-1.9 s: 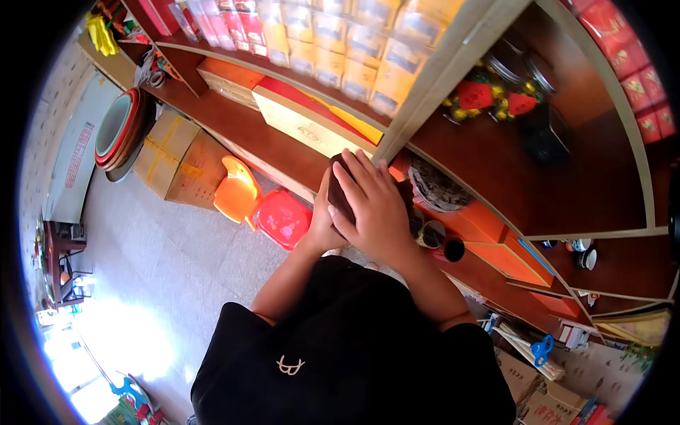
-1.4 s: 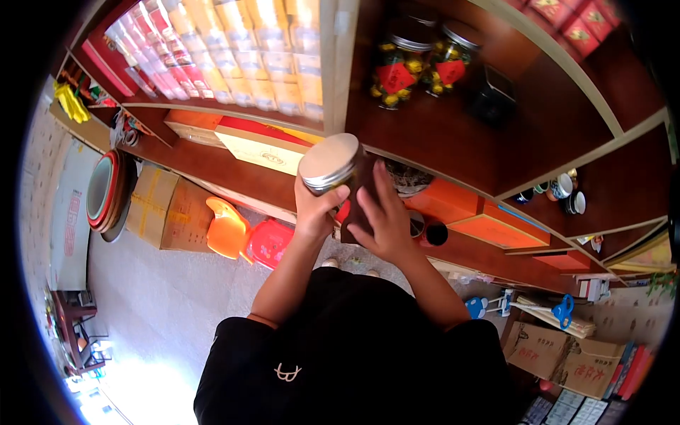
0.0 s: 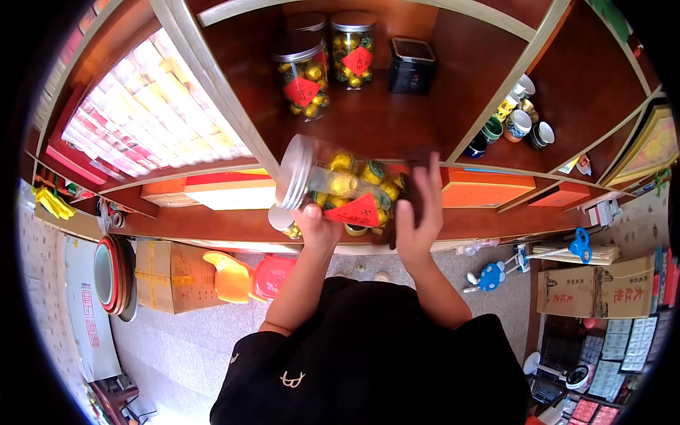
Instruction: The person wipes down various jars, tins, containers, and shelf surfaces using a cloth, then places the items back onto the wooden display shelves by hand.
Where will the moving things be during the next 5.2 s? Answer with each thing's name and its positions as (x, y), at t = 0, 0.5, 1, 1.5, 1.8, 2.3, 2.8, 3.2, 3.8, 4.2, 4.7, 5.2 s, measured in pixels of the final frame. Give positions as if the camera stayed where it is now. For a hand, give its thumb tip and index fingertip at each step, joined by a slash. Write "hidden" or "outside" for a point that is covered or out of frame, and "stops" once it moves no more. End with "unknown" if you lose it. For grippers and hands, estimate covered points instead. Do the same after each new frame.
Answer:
dark brown cloth: (409, 204) (413, 179) (393, 142) (372, 151) (366, 156) (362, 156) (319, 201) (290, 215) (280, 209) (353, 194) (340, 278) (404, 183)
clear jar of gold-wrapped tea balls: (345, 188) (358, 153) (371, 107) (360, 87) (354, 74) stops
clear jar of gold-wrapped tea balls: (285, 222) (285, 222) (285, 222) (285, 222) (285, 222) (285, 222) (284, 215) (275, 227) (264, 214) (314, 201) (341, 220) (359, 174)
left hand: (309, 216)/(304, 162) (316, 152)/(313, 130) (385, 107)/(361, 67) (361, 130)/(326, 106) (352, 115)/(326, 101) (340, 152)/(341, 144) (298, 222)/(266, 204) (283, 230)/(246, 206) (267, 230)/(250, 179) (309, 210)/(297, 158) (282, 203)/(332, 138) (353, 189)/(318, 139)
right hand: (400, 202)/(420, 165) (384, 206)/(387, 185) (359, 157)/(406, 108) (359, 131)/(390, 105) (352, 116)/(382, 95) (351, 115)/(381, 98) (319, 198)/(321, 186) (276, 262)/(267, 224) (281, 253)/(265, 223) (341, 204)/(342, 173) (370, 203)/(317, 218) (374, 203)/(380, 141)

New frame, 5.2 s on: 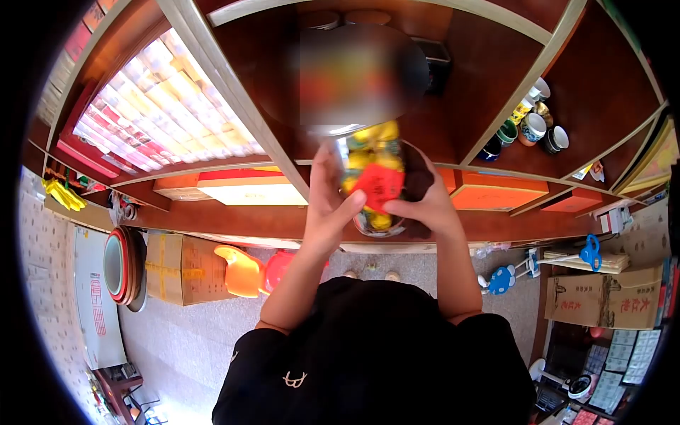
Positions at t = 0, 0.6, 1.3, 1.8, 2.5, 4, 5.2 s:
dark brown cloth: (416, 186) (426, 188) (373, 236) (392, 169) (354, 161) (395, 146) (374, 218)
clear jar of gold-wrapped tea balls: (370, 70) (370, 70) (370, 70) (370, 70) (370, 70) (369, 103) (362, 86)
clear jar of gold-wrapped tea balls: (372, 175) (351, 174) (343, 159) (331, 114) (335, 100) (314, 127) (312, 112)
left hand: (365, 192)/(331, 140) (320, 170)/(332, 147) (358, 161)/(311, 132) (354, 136)/(302, 102) (350, 140)/(296, 109) (332, 158)/(290, 135) (375, 242)/(355, 203)
right hand: (386, 205)/(394, 142) (396, 238)/(404, 185) (388, 204)/(372, 198) (372, 169)/(381, 147) (343, 145)/(367, 115) (377, 118)/(400, 98) (352, 260)/(350, 232)

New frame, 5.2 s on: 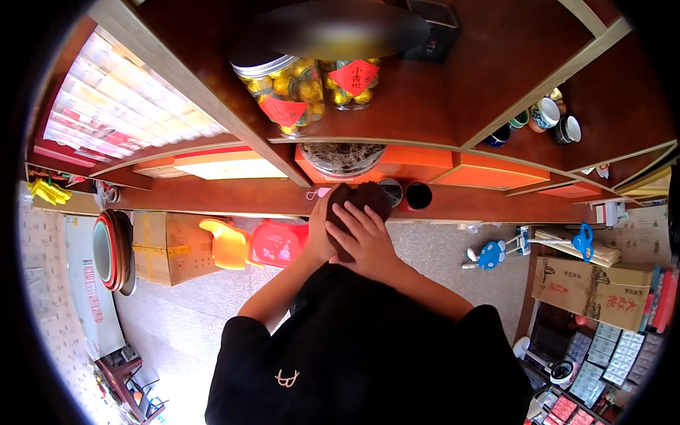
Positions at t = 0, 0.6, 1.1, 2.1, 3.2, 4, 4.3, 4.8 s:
dark brown cloth: (359, 207) (403, 188) (423, 219) (447, 226) (472, 213) (480, 242) (478, 235) (416, 248)
yellow tea tin with black lid: hidden (364, 209) (383, 204) (413, 193) (456, 74) stops
red tea tin with black lid: (416, 197) (416, 197) (416, 197) (416, 197) (416, 197) (419, 196) (453, 216) (448, 203)
left hand: (360, 231)/(338, 186) (364, 218)/(347, 153) (385, 217)/(381, 163) (428, 234)/(393, 157) (470, 109)/(416, 41) (419, 207)/(434, 194) (447, 231)/(466, 197) (453, 252)/(442, 158)
right hand: (333, 254)/(331, 224) (403, 226)/(401, 163) (374, 266)/(401, 211) (458, 207)/(428, 181) (509, 211)/(489, 191) (503, 239)/(490, 226) (498, 227)/(487, 219) (455, 199)/(437, 193)

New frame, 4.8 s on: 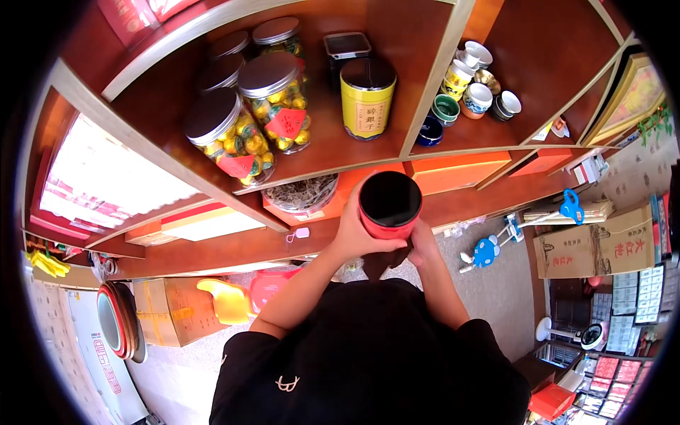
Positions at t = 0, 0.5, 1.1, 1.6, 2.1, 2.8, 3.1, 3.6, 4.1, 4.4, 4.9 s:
dark brown cloth: (385, 259) (365, 199) (361, 189) (396, 208) (377, 243) (379, 150) (365, 262) (386, 219) (402, 182) (404, 184) (401, 193)
red tea tin with black lid: (389, 208) (378, 176) (331, 191) (353, 199) (361, 187) (351, 210) (340, 194) (360, 154) (339, 78) (340, 37) (350, 47)
left hand: (404, 250)/(372, 171) (382, 215)/(382, 181) (337, 194)/(334, 159) (333, 204)/(342, 159) (316, 169)/(318, 131) (320, 216)/(345, 172) (304, 199)/(322, 154) (383, 203)/(325, 113) (367, 112)/(310, 26) (358, 71)/(322, 5) (358, 36)/outside
right hand: (407, 205)/(392, 204) (345, 263)/(352, 213) (352, 248)/(348, 208) (401, 173)/(369, 170) (390, 224)/(364, 183) (393, 192)/(362, 149) (389, 199)/(351, 207) (381, 195)/(387, 168) (398, 172)/(400, 151) (397, 176)/(401, 157) (396, 185)/(399, 170)

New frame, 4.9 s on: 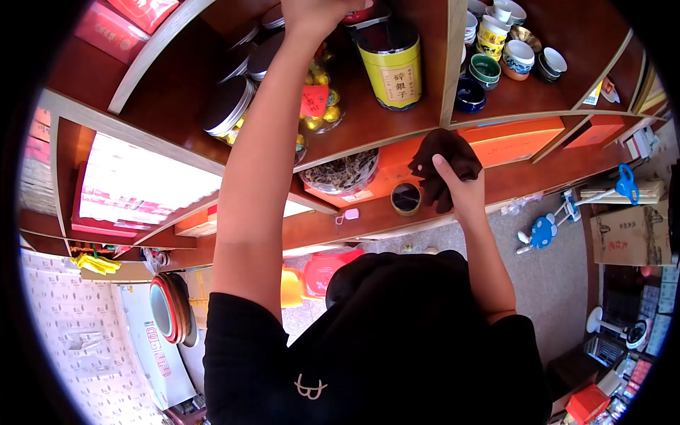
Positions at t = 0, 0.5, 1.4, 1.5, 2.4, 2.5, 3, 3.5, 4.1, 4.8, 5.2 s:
dark brown cloth: (443, 167) (451, 173) (452, 180) (437, 179) (413, 182) (404, 186) (373, 227) (442, 205) (431, 176) (456, 279) (482, 302)
yellow tea tin with black lid: (406, 199) (406, 199) (406, 199) (406, 199) (411, 216) (413, 224) (390, 190) (415, 198) (411, 230) (463, 214) (537, 280)
red tea tin with black lid: (361, 13) (366, 8) outside stops
left hand: outside outside (379, 35)/outside (361, 114)/(359, 76) (396, 263)/(393, 196) (400, 262)/(401, 198) (374, 239)/(367, 174) (382, 227)/(369, 171) (372, 248)/(404, 201) (456, 268)/(442, 161) (522, 331)/(565, 246)
right hand: (436, 157)/(439, 141) (441, 167)/(445, 150) (441, 176)/(450, 162) (423, 184)/(435, 168) (402, 221)/(401, 173) (392, 214)/(389, 181) (365, 263)/(378, 196) (448, 186)/(425, 163) (449, 199)/(419, 152) (483, 215)/(463, 201) (545, 308)/(545, 282)

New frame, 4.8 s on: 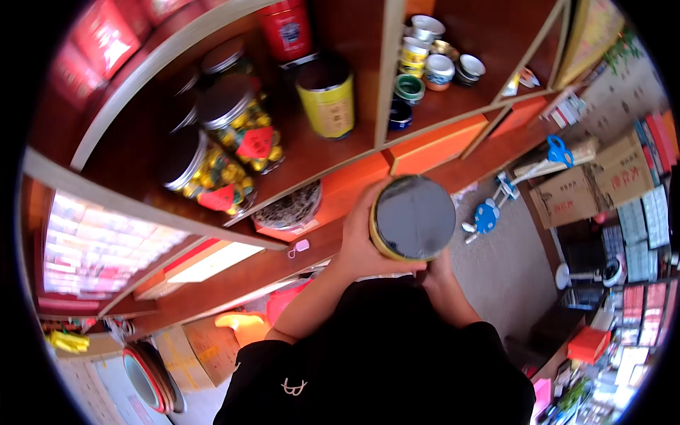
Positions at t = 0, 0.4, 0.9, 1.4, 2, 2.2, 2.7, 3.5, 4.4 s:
dark brown cloth: (421, 276) (451, 287) (497, 303) (550, 319) outside (546, 407) (487, 225) (356, 248) (377, 228)
yellow tea tin with black lid: (410, 220) (502, 258) (518, 310) (497, 294) (482, 402) (496, 374) (489, 206) (308, 189) (325, 194)
left hand: (421, 264)/(388, 180) (494, 298)/(508, 220) (509, 341)/(553, 282) (501, 324)/(552, 285) (508, 420)/(523, 418) (510, 403)/(535, 388) (485, 254)/(495, 200) (318, 214)/(282, 193) (356, 227)/(301, 169)
right hand: (430, 216)/(409, 209) (508, 277)/(501, 256) (523, 314)/(529, 303) (513, 349)/(553, 311) outside outside/(561, 390) (463, 251)/(479, 233) (366, 249)/(351, 230) (384, 194)/(357, 195)

